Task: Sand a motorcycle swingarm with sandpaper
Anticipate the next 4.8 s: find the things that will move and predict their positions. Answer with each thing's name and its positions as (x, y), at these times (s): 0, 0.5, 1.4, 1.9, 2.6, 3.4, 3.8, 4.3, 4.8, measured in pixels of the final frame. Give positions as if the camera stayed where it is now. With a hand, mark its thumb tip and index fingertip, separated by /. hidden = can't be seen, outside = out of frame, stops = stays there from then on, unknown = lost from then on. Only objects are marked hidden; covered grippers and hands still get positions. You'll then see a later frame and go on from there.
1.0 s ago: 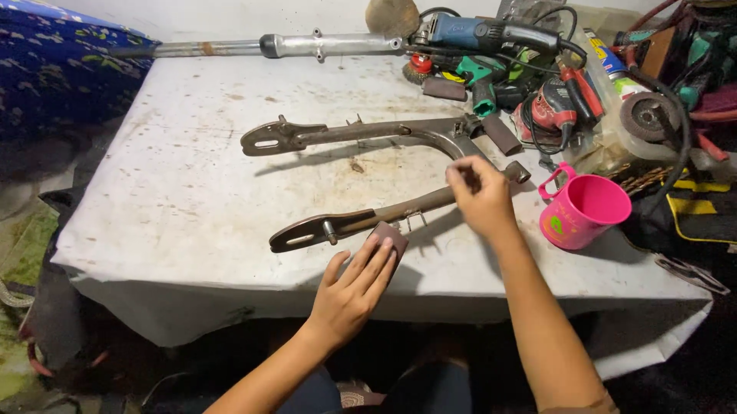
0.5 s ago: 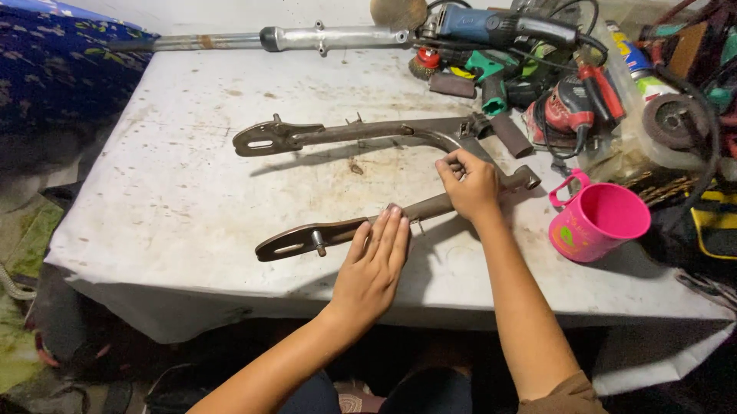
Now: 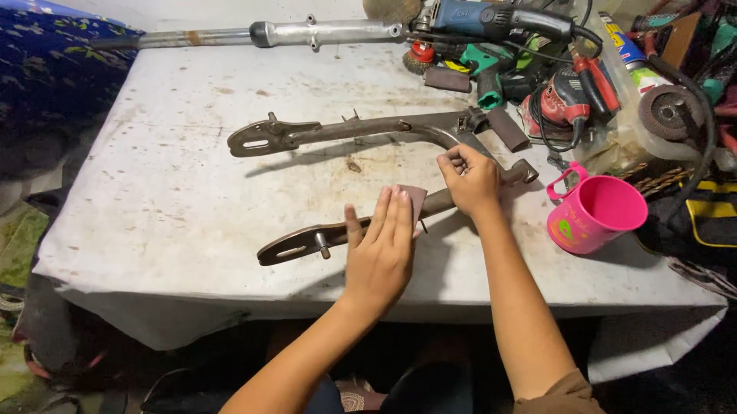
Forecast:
folded brown sandpaper: (409, 202) (414, 203) (397, 201) (395, 222) (402, 217) (369, 296) (392, 283) (402, 236) (390, 228)
left hand: (419, 229)/(405, 195) (436, 231)/(419, 195) (421, 226)/(420, 195) (415, 257)/(406, 223) (421, 250)/(410, 217) (352, 321)/(363, 291) (381, 299)/(388, 276) (301, 238)/(292, 209) (304, 227)/(321, 220)
right hand: (440, 158)/(442, 159) (442, 155)/(444, 159) (444, 153)/(445, 158) (444, 149)/(443, 159) (443, 149)/(445, 157) (447, 150)/(448, 156) (396, 310)/(412, 273) (400, 228)/(408, 213) (374, 227)/(380, 215)

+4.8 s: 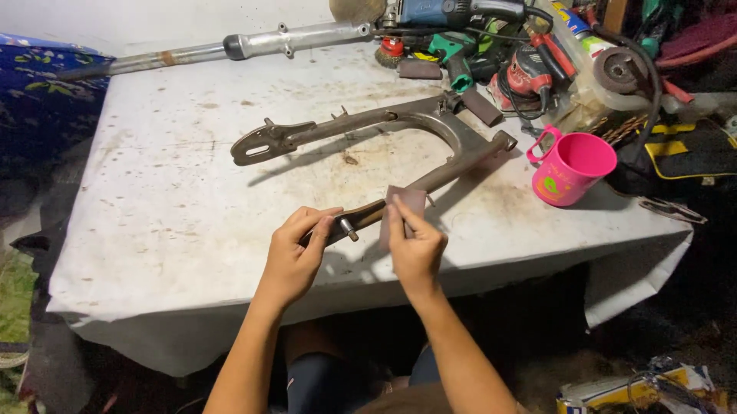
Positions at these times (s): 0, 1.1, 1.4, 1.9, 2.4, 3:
folded brown sandpaper: (403, 210) (425, 199) (423, 196) (419, 199) (418, 198) (414, 203)
right hand: (388, 212)/(392, 200) (412, 193)/(418, 186) (412, 187)/(416, 183) (414, 191)/(417, 186) (410, 190)/(414, 185) (405, 196)/(409, 188)

